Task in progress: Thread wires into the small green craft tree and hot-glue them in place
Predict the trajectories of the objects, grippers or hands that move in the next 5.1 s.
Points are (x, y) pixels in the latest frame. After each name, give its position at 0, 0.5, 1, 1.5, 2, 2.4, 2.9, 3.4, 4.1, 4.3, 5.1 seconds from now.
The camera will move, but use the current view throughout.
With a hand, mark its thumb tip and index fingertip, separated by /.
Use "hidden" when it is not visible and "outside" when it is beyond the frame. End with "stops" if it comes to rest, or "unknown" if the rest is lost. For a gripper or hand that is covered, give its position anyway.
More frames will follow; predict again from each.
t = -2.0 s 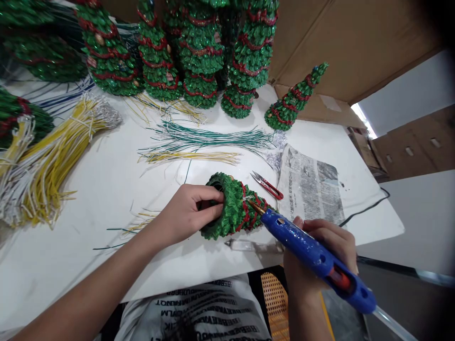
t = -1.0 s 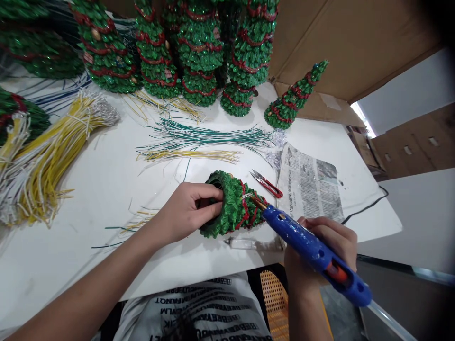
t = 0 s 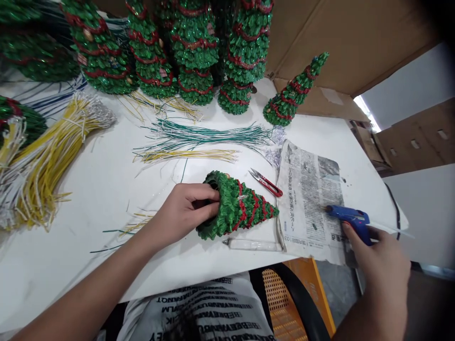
left hand: (219, 205)/(213, 220) (217, 203)/(218, 216) (220, 205)/(217, 217) (218, 205)/(213, 220) (225, 206)/(216, 223) (227, 205)/(224, 214) (225, 207)/(219, 217) (224, 205)/(219, 217) (226, 207)/(220, 217) (226, 207)/(219, 218) (225, 207)/(215, 218)

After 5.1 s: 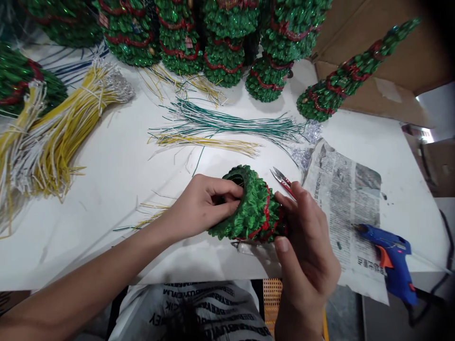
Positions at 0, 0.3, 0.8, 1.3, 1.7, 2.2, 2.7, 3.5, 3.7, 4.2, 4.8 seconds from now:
small green craft tree with red garland: (252, 207) (251, 206) (253, 208) (256, 210) (254, 208) (251, 210) (236, 209) (236, 210) stops
long translucent stick tool with metal tip: (262, 250) (262, 250) (262, 250) (262, 250) (262, 250) (262, 250) (262, 250) (257, 263) (298, 253) (340, 242) (350, 205)
left hand: (241, 207)/(229, 218) (242, 208)/(231, 218) (242, 208)/(233, 218) (241, 208)/(235, 217) (238, 205)/(239, 214) (236, 207)/(231, 218) (215, 201)/(202, 213) (212, 205)/(202, 217) (220, 206)/(209, 217) (218, 208)/(209, 217) (226, 211)/(225, 220)
right hand: (275, 237)/(304, 199) (270, 239)/(276, 209) (284, 249)/(291, 229) (368, 237)/(357, 208) (353, 225)/(334, 244) (396, 231)/(328, 222) (327, 253)/(314, 278) (273, 275)/(264, 273) (309, 273)/(312, 261) (333, 249)/(305, 239) (279, 187)/(276, 201)

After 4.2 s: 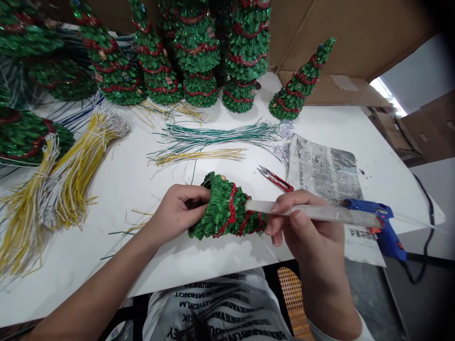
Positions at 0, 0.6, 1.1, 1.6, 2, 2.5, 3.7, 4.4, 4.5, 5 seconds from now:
small green craft tree with red garland: (227, 208) (230, 209) (230, 211) (225, 202) stops
long translucent stick tool with metal tip: (313, 213) (313, 183) (324, 193) (304, 172) (297, 169) (300, 173) (305, 176) (306, 178) stops
left hand: (215, 208)/(209, 217) (222, 209)/(223, 217) (221, 209)/(217, 222) (225, 198)/(222, 205) (225, 194)/(216, 201) (214, 195)/(218, 200) (213, 195)/(217, 203) (218, 194)/(213, 204) (218, 194)/(213, 204) (219, 192)/(215, 199)
right hand: (294, 214)/(277, 212) (251, 178)/(255, 190) (252, 184)/(256, 203) (240, 167)/(249, 189) (240, 162)/(247, 184) (235, 166)/(242, 189) (235, 171)/(242, 193) stops

